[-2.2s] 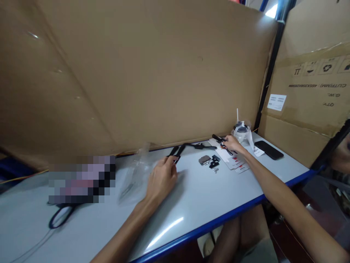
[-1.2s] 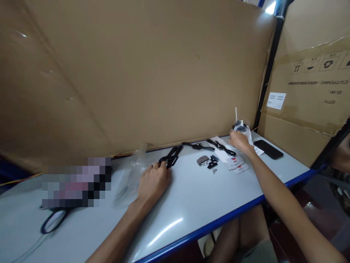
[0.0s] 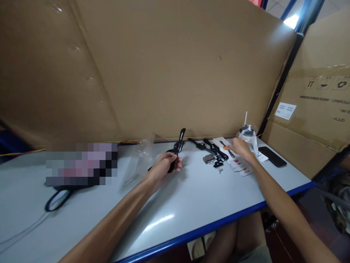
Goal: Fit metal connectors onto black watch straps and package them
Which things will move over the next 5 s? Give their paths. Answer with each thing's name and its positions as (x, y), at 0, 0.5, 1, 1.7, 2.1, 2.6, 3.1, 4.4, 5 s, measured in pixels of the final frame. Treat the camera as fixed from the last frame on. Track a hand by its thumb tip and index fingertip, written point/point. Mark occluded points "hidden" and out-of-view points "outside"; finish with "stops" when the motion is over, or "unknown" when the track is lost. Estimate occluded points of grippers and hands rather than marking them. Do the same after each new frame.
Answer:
black strap-shaped body: (178, 148) (181, 151) (185, 155) (185, 155) (186, 155) (190, 154) (194, 156) stops
square metal plate: (208, 158) (208, 158) (208, 158) (208, 158) (207, 161) (202, 157) (199, 159) (195, 158) (194, 158)
left hand: (179, 157)/(177, 158) (183, 161)/(182, 156) (186, 158)/(186, 159) (186, 160)/(185, 160) (186, 160)/(184, 160) (191, 157)/(188, 162) (193, 158)/(190, 166) (198, 159)/(195, 166) (198, 159)/(194, 166)
right hand: (226, 147)/(231, 148) (224, 151)/(232, 150) (217, 151)/(214, 151) (207, 167)/(213, 162) (209, 167)/(212, 160) (204, 155)/(209, 158) (198, 160)/(205, 162) stops

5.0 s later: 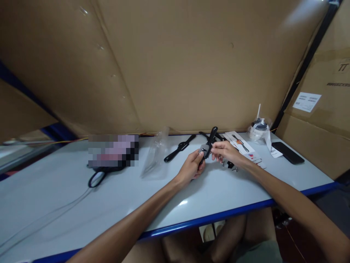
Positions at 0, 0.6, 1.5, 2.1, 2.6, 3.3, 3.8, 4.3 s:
black strap-shaped body: (207, 150) (206, 150) (202, 150) (202, 150) (211, 160) (210, 159) (210, 152) (211, 153)
square metal plate: (205, 150) (205, 149) (200, 149) (200, 150) (209, 159) (207, 158) hidden hidden
small black cap plate: (231, 165) (231, 165) (231, 165) (230, 163) (217, 148) (212, 156) (210, 153) (211, 153)
left hand: (209, 150)/(205, 158) (208, 150)/(203, 160) (202, 151)/(202, 158) (201, 153)/(203, 156) (209, 160)/(208, 166) (213, 159)/(208, 166) (213, 155)/(210, 160) (213, 154)/(211, 160)
right hand: (209, 150)/(213, 154) (210, 148)/(213, 153) (235, 151)/(235, 151) (230, 164)/(233, 160) (216, 145)/(217, 143) (209, 151)/(208, 153) (207, 148)/(210, 151) (206, 149)/(210, 152)

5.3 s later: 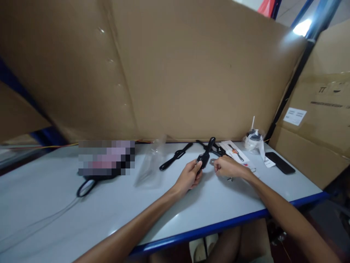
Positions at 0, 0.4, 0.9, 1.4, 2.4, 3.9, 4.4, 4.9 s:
black strap-shaped body: (204, 159) (207, 162) (207, 163) (206, 167) (205, 169) (206, 169) (205, 168) (205, 165)
small black cap plate: (203, 159) (207, 162) (207, 163) stops
small silver screw: (215, 165) (214, 162) (203, 161) stops
left hand: (207, 160)/(200, 167) (207, 163)/(204, 169) (207, 164)/(204, 171) (207, 165)/(202, 173) (207, 171)/(205, 170) stops
right hand: (220, 173)/(217, 175) (217, 166)/(215, 167) (205, 160)/(203, 162) (203, 161)/(201, 165) (206, 161)/(208, 165) (204, 161)/(210, 170) (204, 162)/(209, 171) (207, 155)/(210, 165)

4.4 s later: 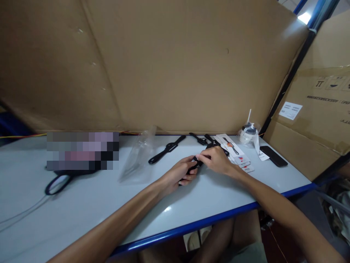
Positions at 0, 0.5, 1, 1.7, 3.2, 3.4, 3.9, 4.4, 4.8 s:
black strap-shaped body: (197, 161) (198, 159) (197, 153) (197, 151) (200, 155) (199, 154) (200, 154) (201, 153) (196, 150)
small black cap plate: (197, 161) (198, 159) (196, 153) (196, 152) (198, 155) (198, 155) (199, 155) (200, 153) (196, 150)
small silver screw: (195, 159) (196, 156) (195, 151) (194, 151) (198, 154) (197, 153) (197, 153) (197, 152) hidden
left hand: (197, 163)/(199, 162) (199, 162)/(199, 159) (198, 156)/(197, 156) (201, 153)/(197, 156) (203, 157)/(202, 150) (202, 157)/(201, 149) (204, 157)/(202, 150) (203, 156)/(201, 149) (195, 156)/(196, 145)
right hand: (197, 155)/(202, 164) (200, 148)/(204, 158) (201, 154)/(204, 158) (201, 154)/(206, 157) (198, 151)/(203, 159) (198, 151)/(203, 158) (198, 151)/(202, 159) (206, 138)/(205, 155) (203, 146)/(204, 154)

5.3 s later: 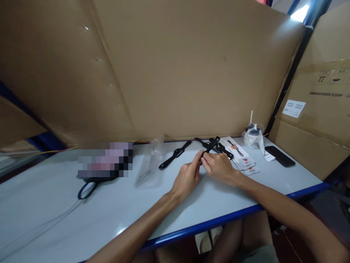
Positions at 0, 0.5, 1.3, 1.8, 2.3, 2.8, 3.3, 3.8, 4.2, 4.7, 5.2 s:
black strap-shaped body: (204, 155) (205, 153) (201, 156) (204, 155) (217, 145) (199, 146) (197, 146) (235, 137) (230, 144) (228, 147) (226, 147)
small black cap plate: hidden hidden hidden hidden hidden (194, 148) (192, 147) (231, 138) (228, 144) hidden hidden
small silver screw: hidden hidden hidden hidden hidden (192, 148) (190, 149) (230, 139) hidden hidden hidden
left hand: (198, 165)/(203, 151) (196, 165)/(201, 150) (196, 164)/(201, 152) (196, 165)/(200, 153) (201, 160)/(204, 148) (200, 150)/(195, 153) (201, 150)/(196, 150) (186, 151)/(188, 149) (177, 154)/(173, 152) (175, 156)/(171, 156) (178, 158)/(179, 157)
right hand: (202, 159)/(203, 161) (202, 156)/(202, 166) (200, 163)/(203, 159) (201, 159)/(202, 158) (205, 151)/(205, 153) (203, 154)/(205, 164) (197, 163)/(198, 164) (231, 143)/(232, 146) (231, 149)/(232, 149) (226, 147)/(226, 147) (215, 161)/(216, 159)

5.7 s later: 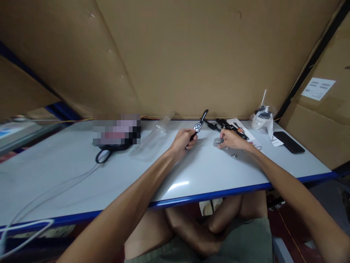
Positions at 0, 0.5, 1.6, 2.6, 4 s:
black strap-shaped body: (197, 127) (206, 130) (209, 136) (202, 137) (201, 133)
square metal plate: (218, 141) (213, 136) (209, 133) (200, 132) (198, 132)
left hand: (197, 131)/(197, 133) (205, 134)/(205, 135) (211, 134)/(209, 139) (203, 134)/(203, 137) (199, 136)/(200, 136)
right hand: (219, 148)/(219, 140) (213, 133)/(217, 137) (213, 132)/(217, 134) (228, 144)/(231, 142) (228, 143)/(224, 144)

